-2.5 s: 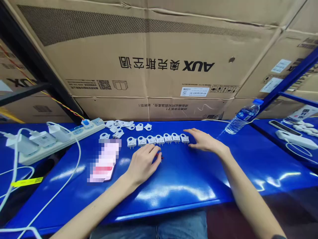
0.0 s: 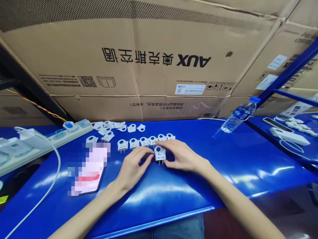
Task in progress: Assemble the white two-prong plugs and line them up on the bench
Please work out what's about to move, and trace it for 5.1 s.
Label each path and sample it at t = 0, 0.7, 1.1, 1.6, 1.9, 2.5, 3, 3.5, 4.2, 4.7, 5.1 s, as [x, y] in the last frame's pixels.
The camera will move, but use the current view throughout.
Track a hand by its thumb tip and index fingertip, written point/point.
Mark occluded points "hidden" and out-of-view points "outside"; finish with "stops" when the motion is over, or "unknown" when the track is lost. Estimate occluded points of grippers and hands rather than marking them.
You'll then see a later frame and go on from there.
white two-prong plug: [160, 153] [158, 155] [158, 155] [158, 153] [159, 151] [182, 137] [179, 139] stops
white two-prong plug: [170, 137] [170, 137] [170, 137] [170, 137] [170, 137] [170, 137] [170, 137] [170, 137] [172, 138] [163, 146] [161, 153]
left hand: [151, 155]/[154, 154] [152, 157]/[156, 155] [152, 157]/[156, 156] [151, 155]/[155, 152] [149, 156]/[153, 150] [155, 162]/[157, 157] [153, 161]/[156, 159] [153, 160]/[155, 160] [151, 163]/[161, 158] [152, 161]/[156, 159] [152, 161]/[157, 158]
right hand: [165, 160]/[154, 143] [162, 161]/[152, 143] [162, 161]/[152, 144] [162, 159]/[153, 142] [163, 157]/[155, 138] [184, 141]/[180, 127] [185, 143]/[176, 129] [173, 147]/[168, 131] [175, 146]/[169, 131] [167, 156]/[158, 141] [166, 162]/[155, 146]

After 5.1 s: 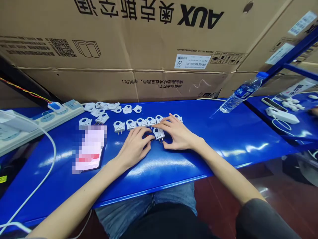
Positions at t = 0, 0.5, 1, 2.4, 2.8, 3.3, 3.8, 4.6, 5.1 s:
white two-prong plug: [159, 133] [159, 134] [156, 135] [155, 133] [154, 133] [154, 134] [156, 135] [167, 119] [171, 119]
left hand: [150, 141]/[155, 138] [151, 137]/[153, 137] [151, 135]/[152, 134] [150, 133]/[149, 131] [151, 133]/[150, 127] [153, 134]/[150, 130] [154, 135]/[152, 130] [147, 133]/[147, 130] [143, 133]/[145, 133]
right hand: [164, 142]/[152, 127] [164, 144]/[152, 128] [161, 143]/[149, 129] [158, 143]/[155, 136] [158, 142]/[156, 136] [157, 142]/[151, 133] [155, 146]/[149, 129] [165, 129]/[162, 109] [170, 127]/[166, 111]

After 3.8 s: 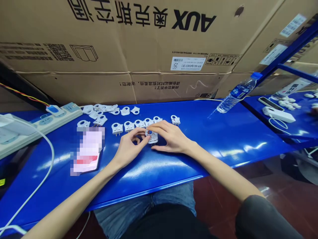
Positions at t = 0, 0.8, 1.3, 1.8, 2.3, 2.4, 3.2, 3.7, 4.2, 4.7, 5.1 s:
white two-prong plug: [152, 136] [163, 120] [168, 120] hidden hidden hidden [166, 119] stops
white two-prong plug: [158, 119] [158, 119] [158, 119] [158, 119] [157, 121] [158, 121] [150, 133] [150, 133] [149, 133] [152, 127] [161, 121]
left hand: [151, 136]/[149, 131] [144, 134]/[144, 132] [141, 135]/[142, 134] [145, 138]/[148, 135] [146, 141]/[151, 138] [146, 141]/[150, 139] [144, 133]/[145, 132] [145, 134]/[147, 134] [143, 133]/[147, 130] [143, 135]/[145, 129] [145, 137]/[147, 135]
right hand: [152, 147]/[146, 131] [162, 130]/[159, 110] [168, 128]/[163, 112] [161, 131]/[158, 114] [158, 129]/[156, 114] [159, 129]/[157, 112] [153, 143]/[147, 128] [152, 142]/[146, 129] [152, 141]/[148, 128] [153, 136]/[151, 122] [160, 127]/[159, 114]

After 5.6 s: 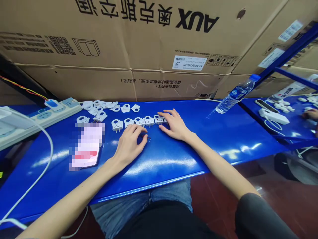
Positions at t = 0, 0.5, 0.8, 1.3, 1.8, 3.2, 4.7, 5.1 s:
white two-prong plug: [149, 121] [149, 121] [151, 124] [153, 124] [153, 133] [154, 134] [155, 131] [155, 129]
left hand: [146, 135]/[148, 133] [148, 139]/[153, 138] [148, 139]/[151, 140] [144, 131]/[150, 131] [144, 131]/[146, 131] [148, 133]/[149, 132] [145, 132]/[147, 130] [143, 131]/[144, 128]
right hand: [160, 126]/[157, 114] [154, 130]/[150, 125] [154, 130]/[152, 127] [157, 131]/[152, 129] [156, 140]/[148, 124] [154, 142]/[147, 127] [155, 139]/[149, 124] [156, 137]/[151, 122]

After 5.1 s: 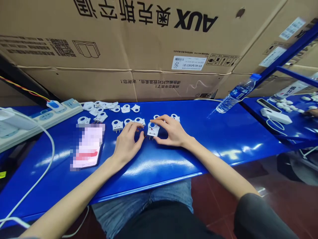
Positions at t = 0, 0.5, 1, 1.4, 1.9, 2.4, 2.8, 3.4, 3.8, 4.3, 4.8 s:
white two-prong plug: [153, 129] [152, 119] [150, 121] hidden hidden hidden hidden hidden hidden hidden hidden
white two-prong plug: [140, 121] [140, 121] [140, 121] [140, 121] [140, 122] [146, 117] [149, 117] [146, 123] stops
left hand: [142, 132]/[144, 128] [144, 136]/[144, 135] [143, 135]/[144, 135] [144, 136]/[147, 136] [148, 140]/[150, 140] [151, 141]/[153, 142] [143, 129]/[145, 129] [142, 126]/[140, 126] [140, 125]/[139, 125] [142, 126]/[139, 126] [141, 126]/[142, 122]
right hand: [155, 137]/[150, 122] [154, 125]/[150, 116] [154, 125]/[148, 117] [147, 129]/[142, 122] [143, 127]/[142, 125] [153, 122]/[147, 120] [156, 122]/[151, 119] [151, 127]/[145, 123] stops

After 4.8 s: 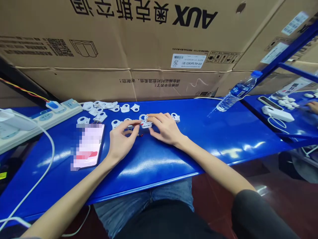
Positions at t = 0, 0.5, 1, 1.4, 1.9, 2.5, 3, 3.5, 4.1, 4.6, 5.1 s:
white two-prong plug: [146, 121] [146, 122] [144, 124] [143, 126] [143, 124] [139, 123] stops
white two-prong plug: [128, 122] [128, 122] [128, 122] [128, 122] [128, 122] [127, 125] [128, 123] [139, 126] [153, 126] [153, 138] [153, 138]
left hand: [141, 125]/[142, 121] [139, 126]/[142, 123] [140, 126]/[141, 125] [140, 126]/[140, 125] [137, 125]/[136, 123] [130, 128]/[130, 126] [131, 126]/[130, 125] [139, 129]/[140, 126] [142, 133]/[142, 132] [140, 135]/[138, 136] [142, 136]/[143, 135]
right hand: [151, 127]/[146, 121] [150, 127]/[145, 122] [150, 128]/[144, 123] [148, 130]/[143, 126] [147, 129]/[144, 121] [144, 127]/[140, 119] [144, 127]/[140, 120] [146, 129]/[141, 115] [158, 130]/[146, 120] [158, 144]/[145, 132] [157, 144]/[146, 132]

